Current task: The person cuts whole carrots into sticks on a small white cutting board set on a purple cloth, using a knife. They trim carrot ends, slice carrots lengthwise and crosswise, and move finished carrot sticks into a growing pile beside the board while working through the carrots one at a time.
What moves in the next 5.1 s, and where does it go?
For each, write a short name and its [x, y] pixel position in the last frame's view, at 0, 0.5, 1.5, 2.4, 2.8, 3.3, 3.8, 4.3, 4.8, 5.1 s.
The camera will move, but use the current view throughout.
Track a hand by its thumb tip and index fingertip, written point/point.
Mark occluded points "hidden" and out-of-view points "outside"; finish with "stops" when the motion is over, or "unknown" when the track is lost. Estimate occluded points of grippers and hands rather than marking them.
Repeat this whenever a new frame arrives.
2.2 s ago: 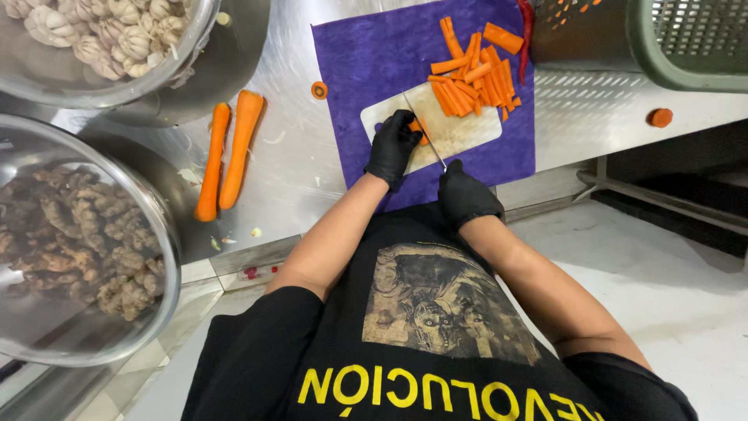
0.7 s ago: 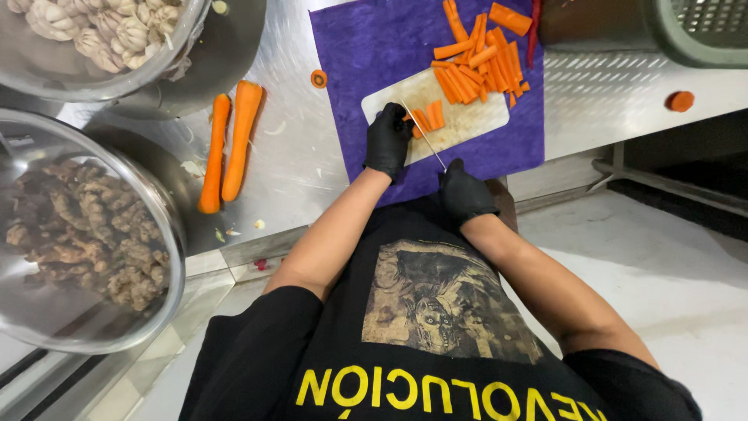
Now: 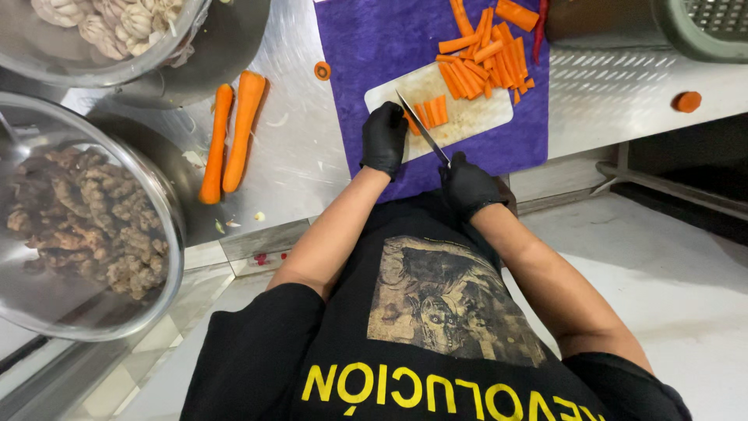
kitchen knife: [430, 140] [413, 132] [436, 142] [445, 144] [440, 131] [441, 140] [456, 118] [473, 87] [424, 138] [427, 152]
thick peeled carrot: [243, 130] [243, 130] [243, 130] [243, 130] [243, 130] [243, 130] [243, 130] [249, 121] [365, 159] [369, 160]
short carrot piece: [410, 120] [406, 118] [417, 120] [428, 111] [433, 115] [426, 127] [419, 124] hidden hidden hidden
left hand: [405, 120]/[400, 111] [398, 116]/[391, 115] [413, 116]/[407, 110] [434, 115]/[426, 104] [431, 113]/[424, 106] [429, 110]/[421, 106] [378, 93]/[368, 82] [266, 132]/[254, 134] [363, 175]/[356, 169] [368, 179]/[361, 172]
right hand: [442, 168]/[458, 163] [428, 163]/[441, 154] [446, 173]/[461, 170] [428, 187]/[462, 169] [437, 162]/[453, 158] [425, 188]/[456, 175] [458, 152]/[471, 152] [487, 117]/[502, 114] [438, 193]/[452, 176] [441, 184]/[452, 178]

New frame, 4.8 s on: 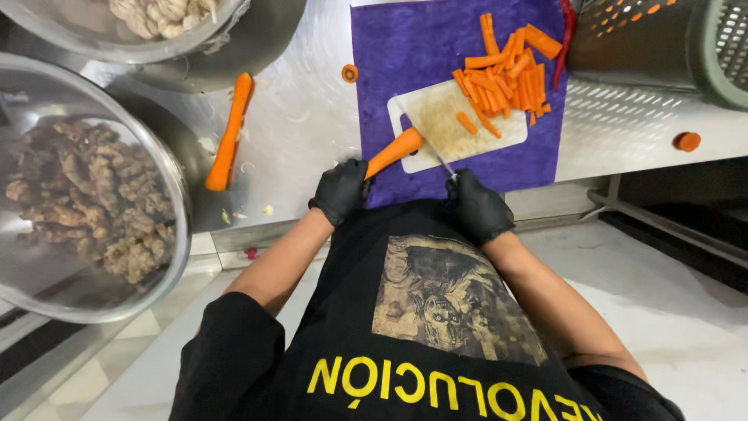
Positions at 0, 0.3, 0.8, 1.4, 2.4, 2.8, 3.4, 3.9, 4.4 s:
kitchen knife: [434, 150] [432, 164] [427, 137] [446, 61] [450, 145] [449, 147] [472, 137] [452, 133] [465, 147]
thick peeled carrot: [376, 164] [380, 166] [369, 169] [379, 168] [388, 161] [389, 161] [366, 160] [393, 167] [368, 119]
small carrot tip: hidden hidden hidden hidden hidden hidden [456, 112] [391, 118] [342, 94]
left hand: [369, 180]/[363, 173] [374, 184]/[367, 177] [367, 179]/[363, 167] [381, 196]/[380, 159] [373, 187]/[363, 175] [372, 186]/[363, 175] [352, 194]/[342, 164] [395, 201]/[391, 176] [384, 132]/[388, 113]
right hand: [442, 204]/[457, 189] [444, 196]/[455, 191] [441, 170]/[453, 163] [457, 98]/[467, 90] [459, 183]/[469, 175] [458, 185]/[468, 181] [470, 180]/[483, 176] [451, 176]/[462, 168] [467, 162]/[476, 153]

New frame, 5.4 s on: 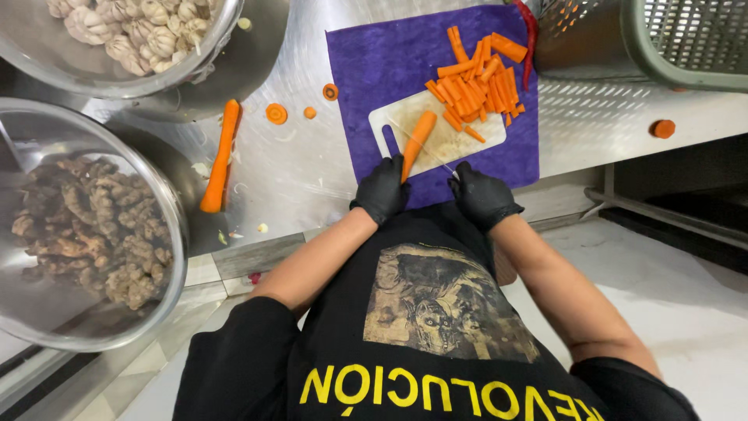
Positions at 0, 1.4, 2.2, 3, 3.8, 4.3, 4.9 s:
kitchen knife: [432, 154] [429, 159] [428, 166] [430, 153] [438, 53] [432, 87] [433, 144]
thick peeled carrot: [411, 152] [410, 144] [413, 147] [361, 144] [286, 93] stops
medium carrot segment: hidden hidden [432, 134] [432, 134] [414, 135] [254, 138] [254, 138]
narrow carrot segment: hidden [438, 98] [438, 98] [438, 98] [441, 85] [412, 132] [426, 141]
left hand: [409, 188]/[403, 155] [391, 190]/[385, 160] [399, 176]/[404, 148] [364, 155]/[359, 133] [407, 151]/[406, 129] [378, 142]/[363, 119] [424, 154]/[429, 130]
right hand: [451, 182]/[461, 173] [439, 178]/[454, 169] [446, 190]/[460, 188] [442, 188]/[456, 183] [428, 88]/[451, 68] [410, 139]/[422, 122] [447, 183]/[457, 182]

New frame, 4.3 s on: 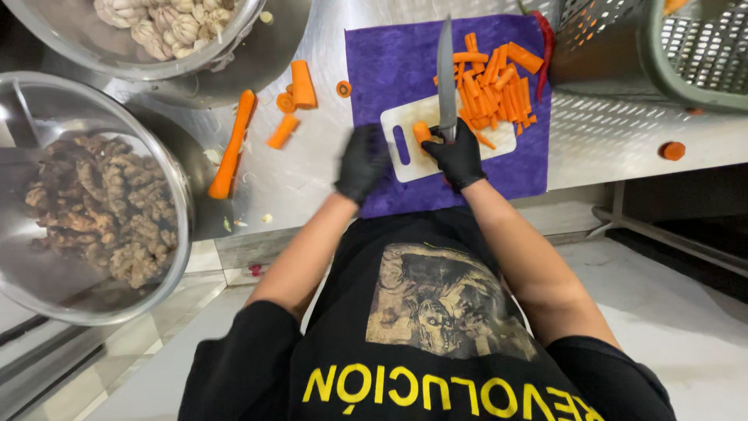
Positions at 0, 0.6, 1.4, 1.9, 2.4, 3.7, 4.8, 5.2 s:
kitchen knife: [446, 94] [444, 150] [441, 161] [443, 155] [439, 154] [434, 173] [442, 161] [432, 181]
narrow carrot segment: [423, 134] [435, 146] [437, 148] [434, 150] stops
left hand: [388, 144]/[376, 120] [434, 159]/[441, 135] [440, 154]/[432, 155] [439, 155]/[439, 149] [444, 154]/[440, 149] [425, 146]/[421, 140] [474, 116]/[479, 110] [403, 111]/[403, 98]
right hand: [420, 143]/[434, 128] [455, 190]/[465, 189] [444, 185]/[458, 182] [449, 192]/[464, 188] [447, 187]/[463, 186] [420, 216]/[451, 185] [449, 185]/[463, 181] [444, 199]/[457, 195]

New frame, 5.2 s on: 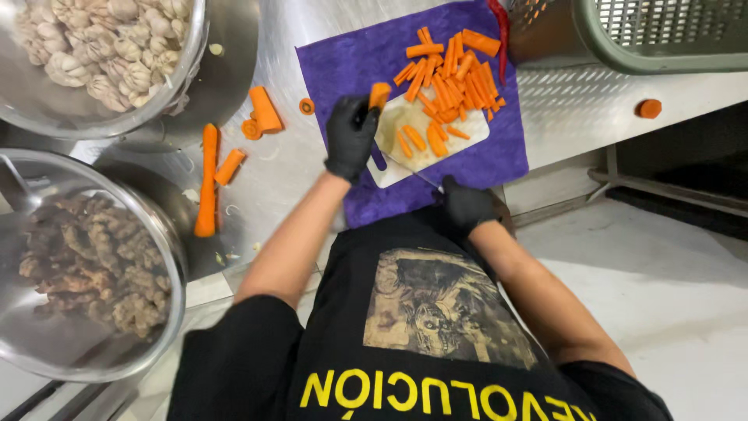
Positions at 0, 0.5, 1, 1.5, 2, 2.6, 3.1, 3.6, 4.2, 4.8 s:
kitchen knife: [417, 174] [424, 137] [431, 161] [429, 159] [431, 162] [431, 168] [442, 162] [433, 131] [428, 161] [427, 163]
left hand: [374, 112]/[371, 99] [411, 137]/[398, 135] [412, 141]/[405, 129] [410, 139]/[407, 128] [413, 132]/[404, 126] [412, 129]/[414, 114] [466, 120]/[476, 109] [407, 132]/[397, 124] stops
right hand: [433, 191]/[445, 184] [436, 170]/[450, 161] [437, 187]/[451, 181] [435, 180]/[452, 167] [437, 190]/[454, 183] [429, 200]/[452, 185] [450, 186]/[462, 183] [451, 165]/[457, 154] [437, 191]/[450, 188] [434, 191]/[448, 187]

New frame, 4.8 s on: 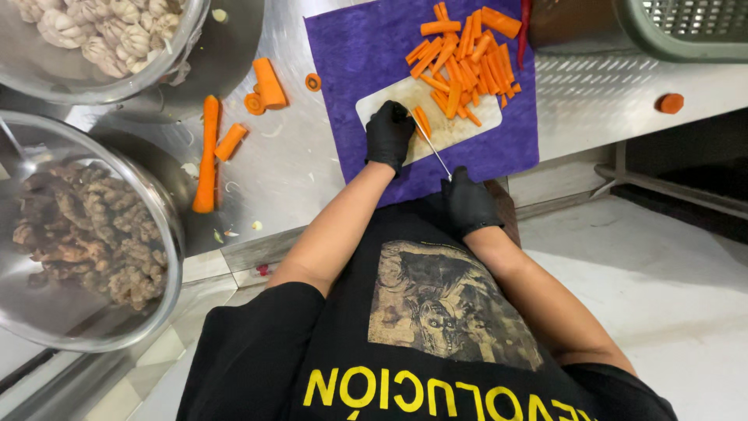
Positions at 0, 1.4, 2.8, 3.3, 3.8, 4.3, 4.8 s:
kitchen knife: [434, 150] [439, 128] [446, 135] [434, 140] [431, 132] [435, 148] [424, 135]
medium carrot segment: [230, 141] [229, 137] [427, 128] [420, 131] [416, 130] stops
left hand: [412, 116]/[403, 110] [263, 103]/[249, 84] [433, 120]/[416, 112] [423, 129]/[411, 125] [422, 126]/[405, 121] [422, 124]/[405, 124] [414, 128]/[400, 126]
right hand: [439, 179]/[454, 176] [457, 149]/[472, 146] [458, 170]/[474, 164] [433, 175]/[454, 153] [437, 167]/[453, 159] [443, 184]/[460, 177] [430, 166]/[444, 163]

